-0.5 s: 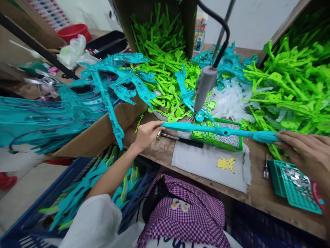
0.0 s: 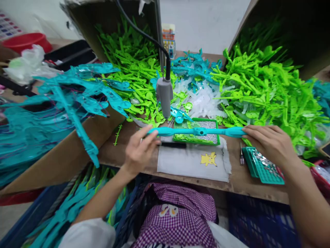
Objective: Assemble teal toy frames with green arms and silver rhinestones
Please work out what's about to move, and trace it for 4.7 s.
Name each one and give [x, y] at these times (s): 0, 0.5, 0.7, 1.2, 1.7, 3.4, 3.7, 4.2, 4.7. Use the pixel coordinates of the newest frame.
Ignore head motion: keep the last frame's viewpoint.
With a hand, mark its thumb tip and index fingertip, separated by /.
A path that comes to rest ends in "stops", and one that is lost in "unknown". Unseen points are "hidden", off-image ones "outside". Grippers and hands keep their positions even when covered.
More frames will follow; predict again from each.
teal toy bow frame with green arms: [199, 132] [195, 130] [201, 131] [205, 136] [198, 139] [195, 143] stops
small translucent white piece: hidden hidden hidden hidden hidden hidden [225, 153] [215, 149] hidden
left hand: [160, 140]/[161, 127] [205, 136]/[209, 129] [204, 137]/[209, 132] [198, 144]/[205, 138] [188, 146]/[191, 134] [180, 144]/[187, 137] stops
right hand: [245, 136]/[243, 130] [255, 140]/[251, 132] [275, 146]/[283, 132] [277, 154]/[270, 145] [250, 155]/[248, 150] unknown

